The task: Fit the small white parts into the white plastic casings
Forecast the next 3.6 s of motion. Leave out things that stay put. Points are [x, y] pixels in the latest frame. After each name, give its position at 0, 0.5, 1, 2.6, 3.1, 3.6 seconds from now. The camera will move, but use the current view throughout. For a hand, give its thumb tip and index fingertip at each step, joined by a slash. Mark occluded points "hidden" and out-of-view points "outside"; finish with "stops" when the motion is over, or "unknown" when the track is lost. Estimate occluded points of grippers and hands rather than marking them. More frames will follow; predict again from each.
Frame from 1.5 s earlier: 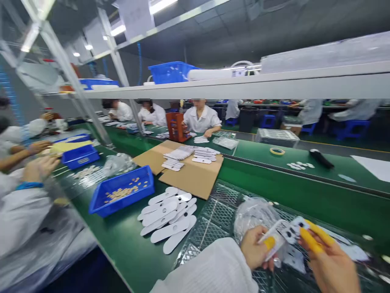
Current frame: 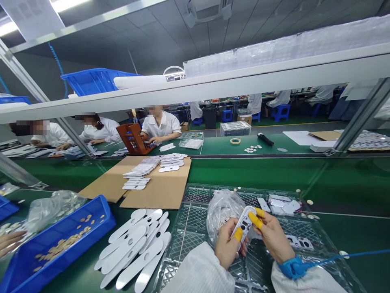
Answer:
white plastic casing with cutouts: [243, 225] [234, 212] [289, 194] stops
white plastic casing with cutouts: hidden hidden hidden [154, 261] [235, 222] [236, 219]
left hand: [245, 228]/[246, 230] [232, 217]/[232, 210] [240, 224]/[241, 221] [157, 264]/[158, 258] [231, 216]/[233, 218] unknown
right hand: [251, 217]/[247, 211] [237, 231]/[238, 232] [277, 207]/[282, 200] [244, 232]/[241, 219] [246, 225]/[246, 217] [241, 223]/[246, 217]

